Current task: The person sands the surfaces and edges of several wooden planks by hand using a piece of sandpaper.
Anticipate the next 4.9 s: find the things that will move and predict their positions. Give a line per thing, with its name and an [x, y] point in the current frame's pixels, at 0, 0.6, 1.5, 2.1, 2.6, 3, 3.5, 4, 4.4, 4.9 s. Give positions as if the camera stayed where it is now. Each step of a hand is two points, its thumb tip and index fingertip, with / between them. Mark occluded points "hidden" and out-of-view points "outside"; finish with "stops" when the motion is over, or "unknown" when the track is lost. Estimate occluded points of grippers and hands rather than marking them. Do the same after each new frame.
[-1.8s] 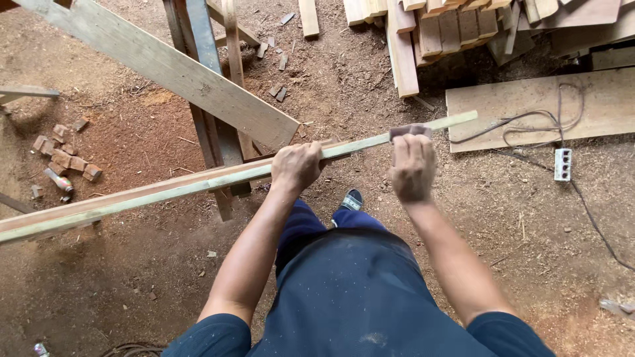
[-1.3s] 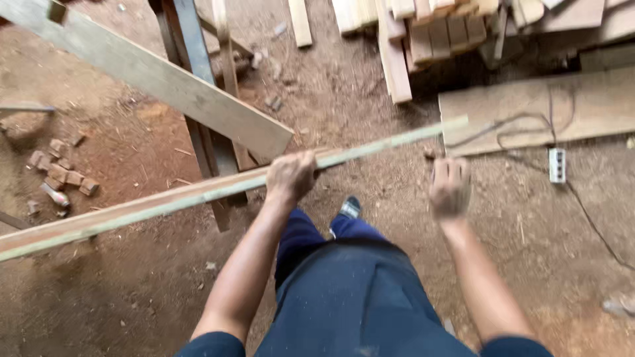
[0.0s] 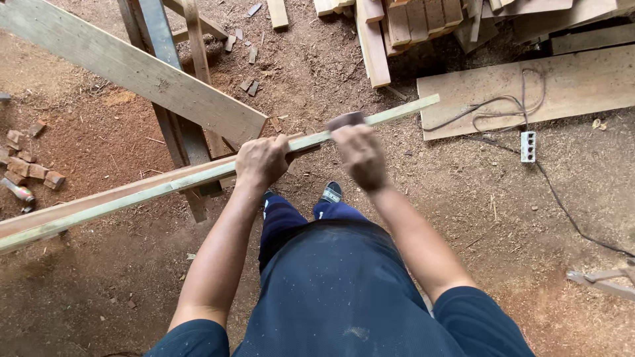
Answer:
piece of brown sandpaper: [345, 122] [346, 121] [418, 109] [398, 116] [405, 112] [422, 100] [422, 105] [414, 109] [423, 105] [431, 99]
right hand: [344, 134]/[339, 133] [361, 129]/[353, 129] [408, 115]/[401, 115] [398, 122]/[396, 121] [407, 116]/[403, 114] [410, 107]/[404, 111] [413, 110]/[406, 113] [413, 119]/[410, 109] [413, 116]/[404, 106] [417, 110]/[410, 104]

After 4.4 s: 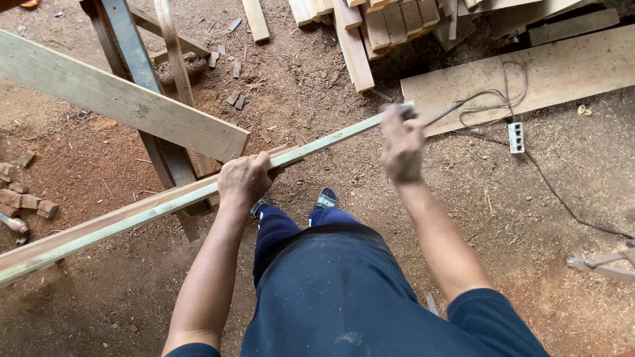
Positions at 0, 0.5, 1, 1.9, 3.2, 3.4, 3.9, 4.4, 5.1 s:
piece of brown sandpaper: [398, 110] [405, 104] [390, 117] [391, 111] [395, 110] [305, 145] [277, 156] [214, 169] [275, 152]
left hand: [284, 168]/[260, 171] [284, 167]/[260, 168] [282, 162]/[262, 167] [285, 166]/[264, 166] [290, 164]/[273, 165] [289, 170]/[270, 150] [207, 181]/[203, 187] [214, 180]/[203, 182] [212, 171]/[211, 180]
right hand: [389, 122]/[379, 113] [392, 115]/[385, 110] [382, 122]/[379, 114] [383, 120]/[380, 117] [373, 120]/[371, 110] [303, 156]/[294, 143] [278, 168]/[272, 148] [222, 183]/[217, 169] [259, 164]/[256, 150]

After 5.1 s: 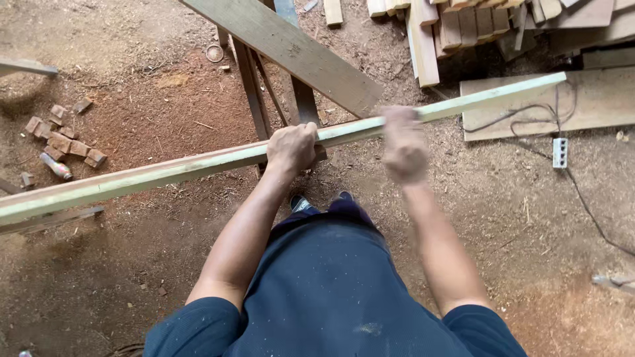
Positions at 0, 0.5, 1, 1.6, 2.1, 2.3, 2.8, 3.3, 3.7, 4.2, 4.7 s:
piece of brown sandpaper: [400, 114] [419, 102] [337, 124] [310, 132] [279, 145] [349, 122] [349, 119] [339, 126] [288, 133] [289, 135] [282, 141]
left hand: [309, 132]/[307, 141] [315, 141]/[299, 140] [292, 169]/[276, 119] [234, 162]/[213, 165] [232, 159]/[213, 163] [230, 159]/[214, 162] [229, 156]/[214, 159] [229, 157]/[216, 157] [229, 158]/[216, 158] [233, 155]/[219, 157] [226, 150]/[219, 160]
right hand: [384, 123]/[374, 111] [404, 113]/[400, 103] [327, 141]/[321, 121] [303, 144]/[297, 128] [281, 157]/[271, 140] [334, 133]/[330, 117] [334, 127]/[335, 111] [323, 137]/[326, 115] [272, 152]/[273, 129] [265, 152]/[267, 129] [261, 155]/[264, 135]

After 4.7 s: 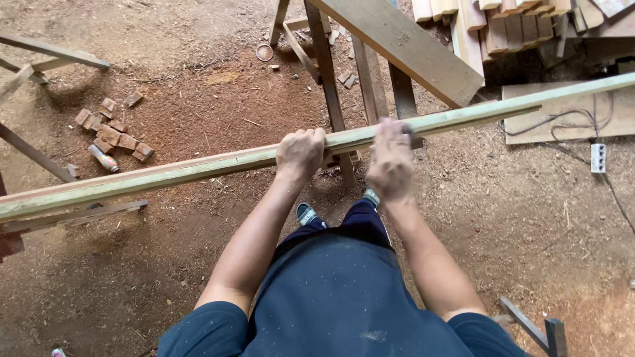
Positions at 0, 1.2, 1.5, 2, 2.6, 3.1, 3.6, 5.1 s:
piece of brown sandpaper: [396, 128] [352, 136] [356, 139] [339, 135] [289, 145] [273, 146] [293, 150] [318, 146]
left hand: [322, 137]/[313, 146] [229, 173]/[221, 136] [210, 167]/[198, 165] [201, 157]/[194, 162] [201, 156]/[196, 162] [205, 152]/[198, 162] [203, 153]/[200, 163] [199, 155]/[196, 164]
right hand: [373, 140]/[376, 122] [337, 152]/[333, 133] [338, 155]/[337, 132] [322, 141]/[321, 128] [282, 154]/[279, 143] [270, 151]/[275, 149] [294, 152]/[292, 143] [319, 152]/[316, 144]

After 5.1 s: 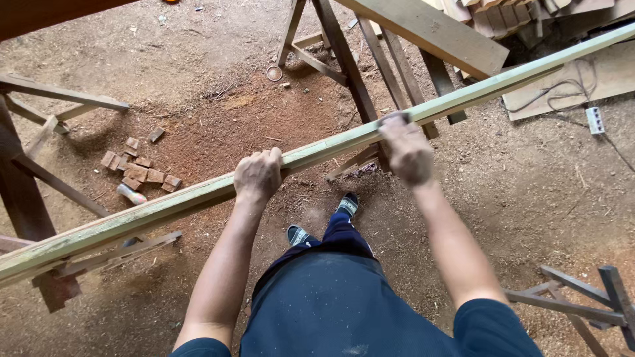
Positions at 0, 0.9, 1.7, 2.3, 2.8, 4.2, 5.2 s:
piece of brown sandpaper: [394, 120] [434, 103] [349, 129] [360, 126] [360, 128] [368, 120] [337, 132]
right hand: [397, 125]/[390, 119] [423, 107]/[417, 107] [358, 139]/[346, 134] [358, 134]/[346, 128] [347, 134]/[339, 127] [348, 120]/[345, 115] [331, 139]/[325, 134]

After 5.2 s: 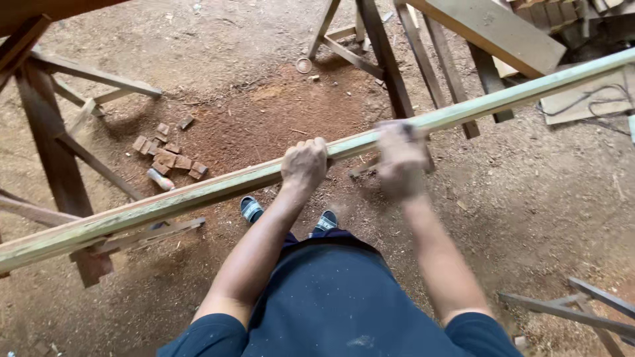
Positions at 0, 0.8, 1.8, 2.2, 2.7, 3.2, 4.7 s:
piece of brown sandpaper: [395, 128] [410, 123] [375, 144] [338, 152] [358, 148] [370, 141] [343, 150]
left hand: [326, 148]/[314, 157] [266, 187]/[248, 169] [272, 181]/[257, 182] [274, 181]/[261, 181] [274, 179]/[262, 180] [274, 178]/[261, 180] [259, 171]/[258, 176]
right hand: [389, 135]/[380, 129] [391, 133]/[389, 117] [361, 148]/[358, 142] [331, 160]/[326, 160] [348, 155]/[341, 152] [361, 146]/[361, 146] [330, 158]/[327, 157]

